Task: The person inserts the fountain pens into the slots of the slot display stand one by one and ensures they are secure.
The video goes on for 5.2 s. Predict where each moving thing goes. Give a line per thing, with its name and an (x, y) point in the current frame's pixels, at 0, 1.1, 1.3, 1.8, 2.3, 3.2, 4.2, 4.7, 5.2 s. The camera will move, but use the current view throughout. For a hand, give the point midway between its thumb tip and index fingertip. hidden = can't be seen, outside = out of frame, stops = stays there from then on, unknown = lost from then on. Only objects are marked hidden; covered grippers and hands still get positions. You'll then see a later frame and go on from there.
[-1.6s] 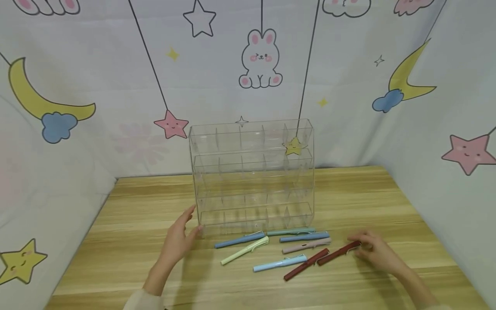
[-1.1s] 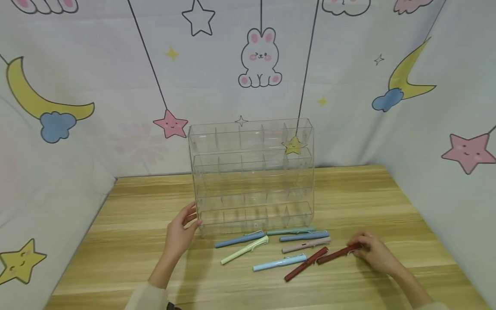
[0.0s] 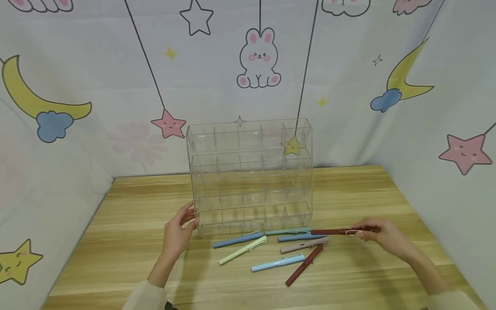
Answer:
dark red fountain pen: (345, 231) (261, 211) (246, 210) (229, 216) (223, 218) stops
right hand: (348, 229) (271, 204) (256, 204) (234, 210) (225, 215) (227, 216) (259, 218) (297, 234) (310, 252)

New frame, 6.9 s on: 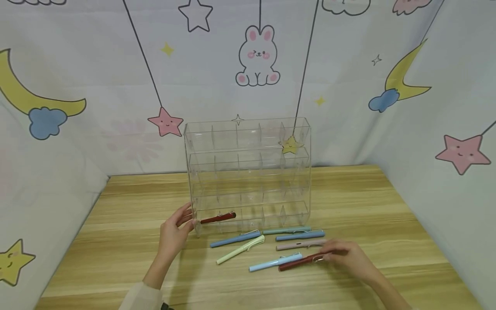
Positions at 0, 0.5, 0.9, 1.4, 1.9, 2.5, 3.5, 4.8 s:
dark red fountain pen: (308, 258) (311, 245) (291, 218) (257, 213) (244, 217) stops
right hand: (316, 252) (319, 239) (300, 215) (264, 209) (247, 213) (248, 211) (254, 213) (285, 255)

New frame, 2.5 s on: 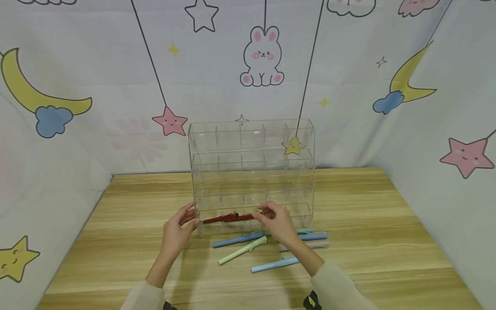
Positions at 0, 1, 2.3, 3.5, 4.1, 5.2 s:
light blue fountain pen: (278, 264) (278, 264) (279, 261) (287, 249) (292, 217) (274, 213)
right hand: (250, 211) (257, 213) (287, 256) (292, 247) (300, 219) (275, 212)

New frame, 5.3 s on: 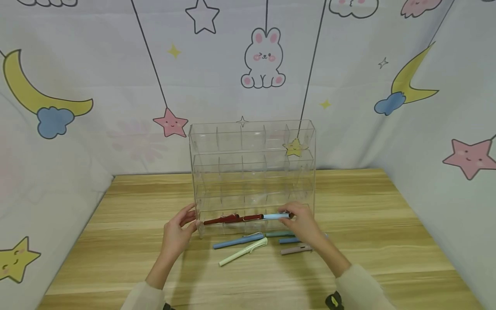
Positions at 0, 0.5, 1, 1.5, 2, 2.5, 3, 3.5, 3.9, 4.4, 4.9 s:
right hand: (273, 215) (270, 215) (278, 212) (278, 213) (278, 214) (280, 214) (299, 225) (312, 242) (312, 246) stops

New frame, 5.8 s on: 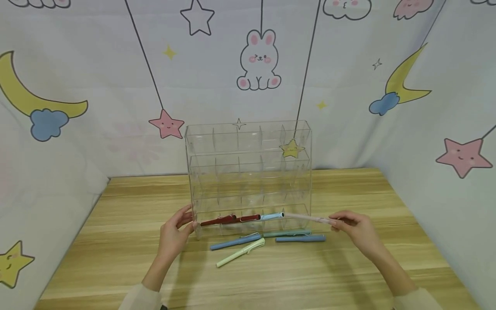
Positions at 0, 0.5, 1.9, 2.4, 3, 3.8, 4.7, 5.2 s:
grayish pink fountain pen: (313, 219) (304, 217) (291, 214) stops
right hand: (324, 219) (310, 217) (291, 212) (296, 211) (297, 212) (310, 215) (309, 236) (310, 238)

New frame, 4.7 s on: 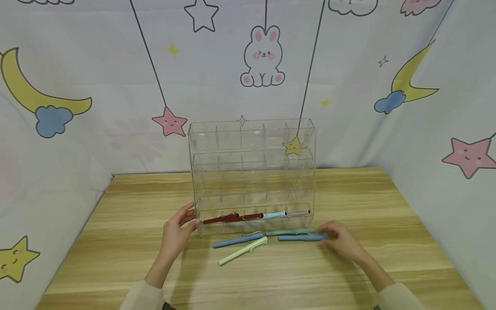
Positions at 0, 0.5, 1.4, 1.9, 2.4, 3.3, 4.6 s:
steel blue fountain pen: (304, 238) (304, 237) (305, 247) (305, 245) (309, 242) (331, 226) (316, 212)
right hand: (312, 235) (313, 238) (315, 244) (317, 245) (320, 241) (342, 219) (318, 209)

